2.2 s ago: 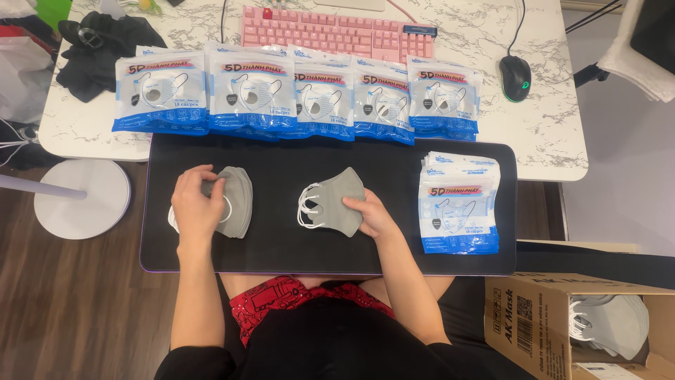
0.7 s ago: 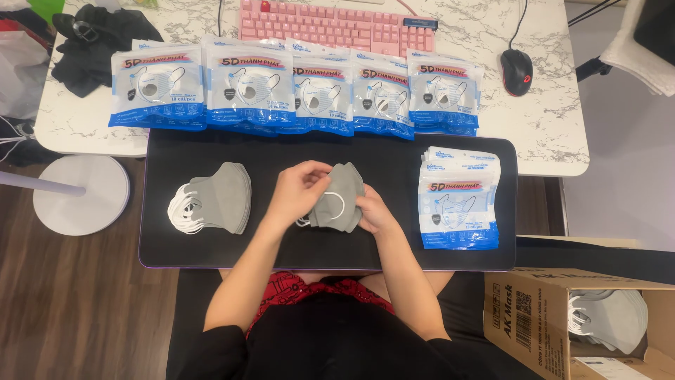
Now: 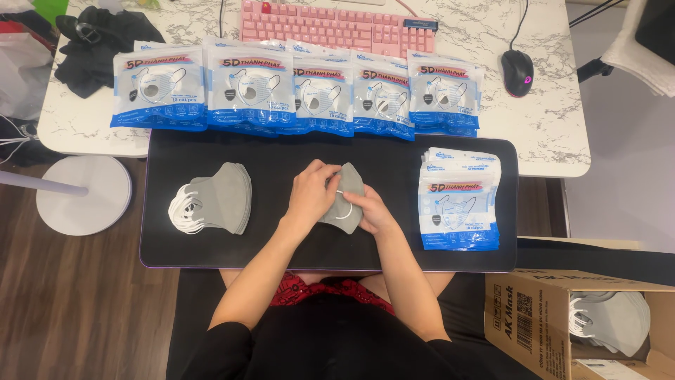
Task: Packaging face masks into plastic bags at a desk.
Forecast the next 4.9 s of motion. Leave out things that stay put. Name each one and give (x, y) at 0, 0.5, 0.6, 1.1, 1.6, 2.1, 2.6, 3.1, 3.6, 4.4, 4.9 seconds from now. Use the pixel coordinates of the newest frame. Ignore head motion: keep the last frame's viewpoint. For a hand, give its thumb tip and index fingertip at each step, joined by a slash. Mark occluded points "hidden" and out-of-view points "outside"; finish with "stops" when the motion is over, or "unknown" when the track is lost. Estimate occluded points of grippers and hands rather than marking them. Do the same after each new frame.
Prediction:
grey face mask: (220, 198) (220, 198) (220, 198) (220, 198) (220, 198) (224, 198) (270, 200) (340, 197) (341, 199) hidden hidden
left hand: (335, 177)/(340, 169) (312, 193)/(327, 173) (299, 193)/(312, 174) (222, 177)/(223, 164) (225, 175)/(219, 167) (213, 175)/(208, 179) (263, 185)/(259, 169) (337, 177)/(338, 168) (338, 178)/(340, 170) (222, 175)/(225, 165) (226, 177)/(219, 167)

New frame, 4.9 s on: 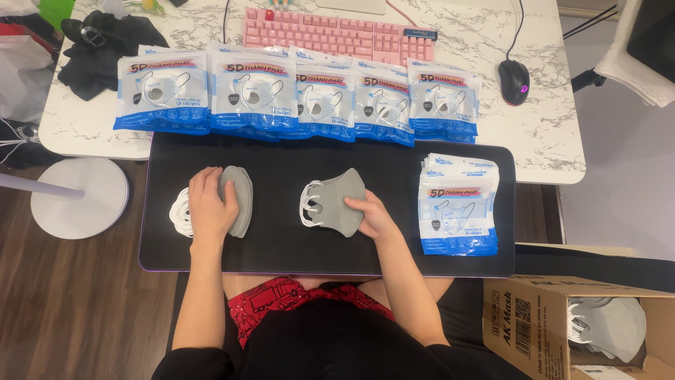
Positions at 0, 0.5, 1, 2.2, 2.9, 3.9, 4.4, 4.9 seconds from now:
grey face mask: (226, 202) (228, 201) (226, 203) (344, 201) (344, 203) hidden hidden hidden
left hand: (228, 181)/(221, 171) (225, 179)/(218, 175) (213, 186)/(211, 187) (340, 184)/(339, 173) (341, 187)/(338, 176) (356, 184)/(357, 174) (312, 171)/(309, 150) (232, 182)/(229, 166)

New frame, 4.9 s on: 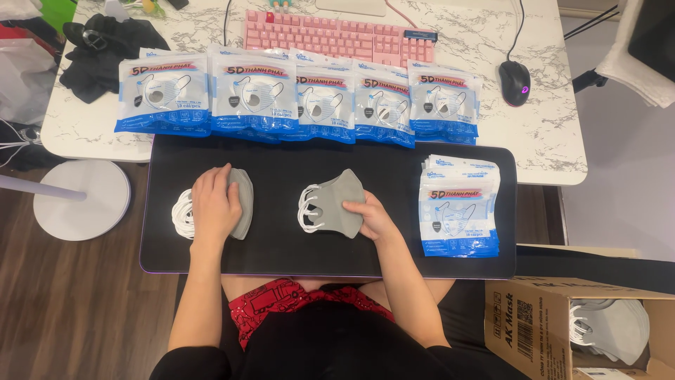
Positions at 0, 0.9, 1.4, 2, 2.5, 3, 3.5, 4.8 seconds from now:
grey face mask: (227, 204) (226, 205) (317, 211) (344, 205) (345, 203) (345, 205) hidden hidden
left hand: (232, 183)/(229, 167) (215, 184)/(210, 188) (310, 189)/(311, 173) (337, 186)/(339, 178) (338, 183)/(339, 174) (338, 185)/(338, 177) (258, 170)/(259, 163) (223, 176)/(222, 181)
right hand: (342, 203)/(338, 190) (343, 202)/(338, 190) (343, 205)/(339, 192) (360, 184)/(344, 184) (343, 202)/(339, 189) stops

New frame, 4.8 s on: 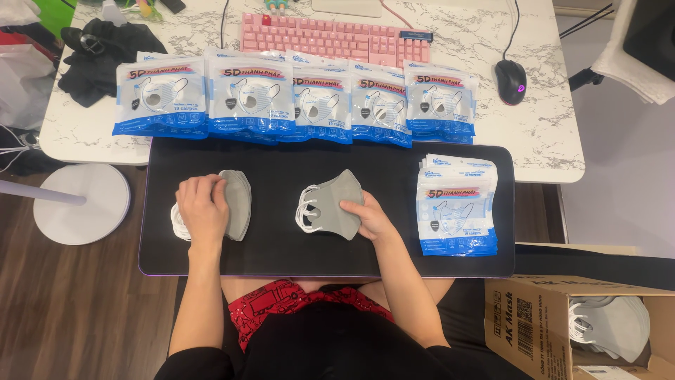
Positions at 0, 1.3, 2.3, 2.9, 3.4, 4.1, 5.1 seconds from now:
grey face mask: (227, 205) (341, 204) hidden hidden hidden hidden hidden
grey face mask: hidden (221, 205) (221, 205) (221, 205) (227, 205) (280, 204) (342, 205)
left hand: (221, 178)/(219, 183) (335, 185)/(332, 182) (261, 180)/(259, 178) (226, 182)/(223, 176) (222, 186)/(220, 187) (256, 192)/(255, 184) (335, 185)/(336, 178)
right hand: (339, 202)/(338, 192) (353, 188)/(338, 185) (339, 202)/(337, 191) stops

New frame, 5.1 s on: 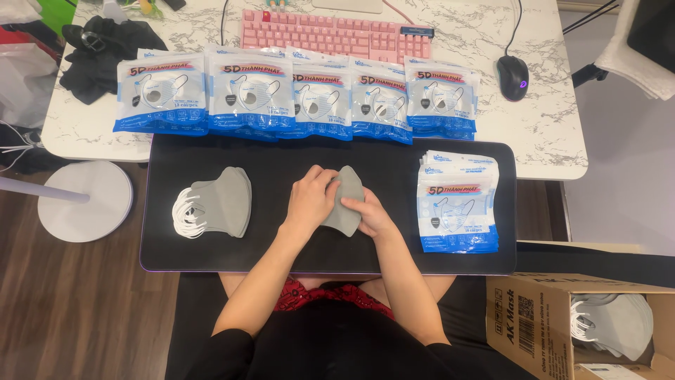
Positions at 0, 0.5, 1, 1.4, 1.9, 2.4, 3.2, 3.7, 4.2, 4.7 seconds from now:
bunch of grey face masks: (342, 203) (341, 203) (328, 199) (332, 198) hidden hidden (352, 202) (347, 210) stops
blue and white plastic mask bag: (458, 205) (458, 205) (458, 205) (458, 197) (350, 217) (312, 191) (295, 194) (304, 193) stops
left hand: (335, 181)/(336, 175) (346, 195)/(356, 170) (399, 192)/(406, 170) (429, 202)/(427, 193) (335, 172)/(346, 180) (367, 210)/(343, 176) (325, 206)/(332, 205) (334, 216)/(340, 202) (331, 215)/(341, 193) (330, 222)/(345, 192)
right hand: (341, 199)/(337, 187) (337, 201)/(337, 192) (340, 203)/(338, 191) (342, 199)/(342, 188) (333, 202)/(335, 191) (326, 205)/(333, 194) (353, 201)/(354, 185) (344, 208)/(344, 199) (333, 217)/(343, 212) (336, 214)/(345, 215)

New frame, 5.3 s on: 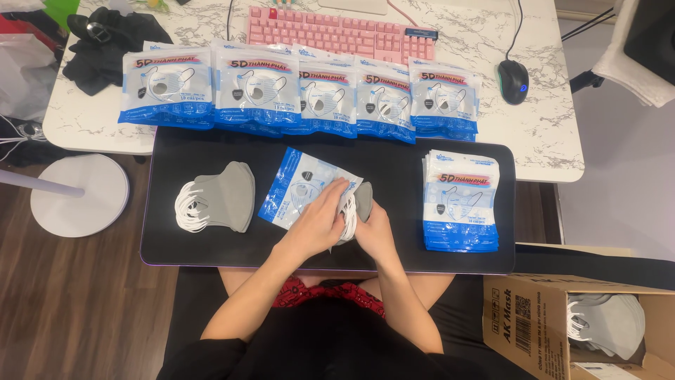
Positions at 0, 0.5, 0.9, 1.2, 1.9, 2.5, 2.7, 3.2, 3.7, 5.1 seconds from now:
blue and white plastic mask bag: (310, 194) (318, 192) (326, 190) (334, 189) (343, 201) (328, 218) (333, 217) (334, 213) (332, 219) (332, 227)
left hand: (339, 216)/(349, 180) (346, 210)/(350, 185) (349, 209)/(357, 195) (356, 222)/(367, 207) (357, 234)/(371, 218) (300, 210)/(316, 205) (304, 209)/(305, 195) (304, 203)/(303, 196) (303, 206)/(301, 208) (320, 216)/(318, 216)
right hand: (341, 205)/(348, 200) (345, 196)/(346, 209) (347, 193)/(347, 194) (353, 204)/(363, 206) (338, 206)/(352, 193) (360, 215)/(372, 190) (367, 215)/(370, 209) (376, 204)/(375, 206) (358, 223)/(361, 218) (345, 216)/(348, 216)

